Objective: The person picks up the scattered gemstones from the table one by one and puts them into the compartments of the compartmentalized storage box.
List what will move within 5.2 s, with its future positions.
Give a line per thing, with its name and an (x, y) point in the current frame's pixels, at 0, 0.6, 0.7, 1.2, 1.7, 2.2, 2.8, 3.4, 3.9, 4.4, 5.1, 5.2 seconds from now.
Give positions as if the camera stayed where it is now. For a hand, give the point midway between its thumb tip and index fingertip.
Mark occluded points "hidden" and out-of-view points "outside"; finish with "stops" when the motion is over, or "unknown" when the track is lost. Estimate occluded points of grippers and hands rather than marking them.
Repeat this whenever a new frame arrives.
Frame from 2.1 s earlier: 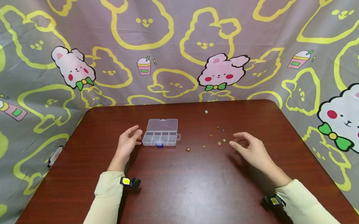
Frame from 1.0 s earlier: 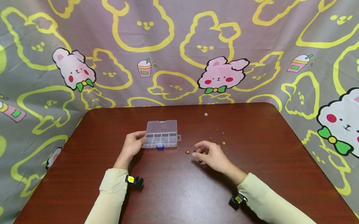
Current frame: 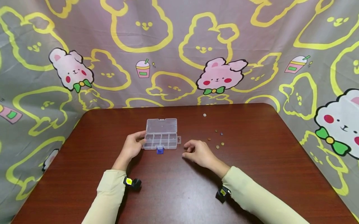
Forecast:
round amber-brown gemstone: hidden (185, 153) (185, 152) (186, 152) (185, 151) (183, 151) (177, 146) (169, 140) (162, 138) (159, 136) (153, 135) (152, 134)
right hand: (183, 151) (183, 153) (183, 153) (184, 153) (184, 153) (183, 151) (177, 147) (169, 142) (162, 139) (160, 136) (153, 135) (152, 135)

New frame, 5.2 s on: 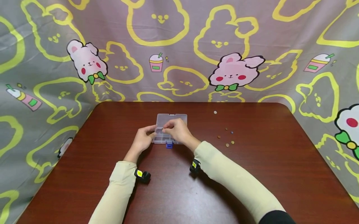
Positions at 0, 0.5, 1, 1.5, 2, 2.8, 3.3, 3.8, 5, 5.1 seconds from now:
right hand: (162, 130) (159, 128) (157, 130) (158, 130) (160, 129) (175, 133) (192, 135) (208, 141) (211, 148) (211, 148)

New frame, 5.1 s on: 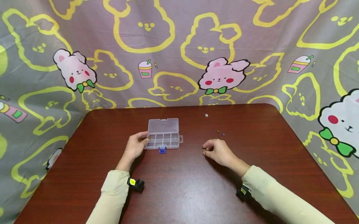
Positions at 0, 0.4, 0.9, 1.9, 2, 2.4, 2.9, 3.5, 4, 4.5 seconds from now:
small tan gemstone: (204, 150) (204, 150) (203, 150) (203, 150) (203, 150) (199, 149) (191, 146) (183, 145) (178, 143) (177, 140)
right hand: (203, 151) (203, 152) (203, 152) (203, 152) (203, 152) (199, 149) (191, 147) (183, 146) (177, 144) (177, 141)

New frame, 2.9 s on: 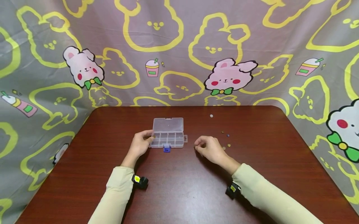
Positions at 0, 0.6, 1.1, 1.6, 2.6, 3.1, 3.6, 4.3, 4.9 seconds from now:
small tan gemstone: (195, 146) (188, 145) (182, 142) (182, 139) (168, 134) (164, 132) (163, 132) (163, 133) (164, 135)
right hand: (196, 147) (188, 145) (182, 143) (182, 140) (168, 135) (164, 133) (162, 133) (163, 135) (176, 137)

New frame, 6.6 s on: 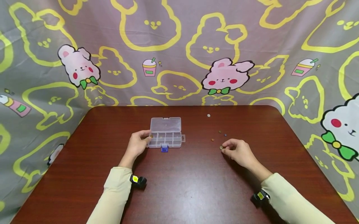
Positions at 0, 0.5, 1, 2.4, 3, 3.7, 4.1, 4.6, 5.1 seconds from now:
round pale yellow gemstone: (221, 147) (221, 148) (221, 147) (217, 146) (208, 145) (192, 142) (184, 140) (175, 136) (170, 135)
right hand: (223, 149) (221, 148) (221, 148) (217, 147) (208, 146) (193, 143) (184, 141) (176, 137) (169, 136)

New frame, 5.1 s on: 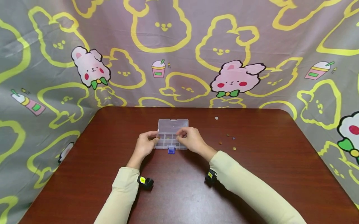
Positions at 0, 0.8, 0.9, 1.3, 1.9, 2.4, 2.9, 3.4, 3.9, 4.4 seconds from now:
right hand: (177, 137) (175, 135) (174, 136) (175, 136) (176, 136) (186, 137) (201, 141) (214, 147) (225, 149) (232, 149)

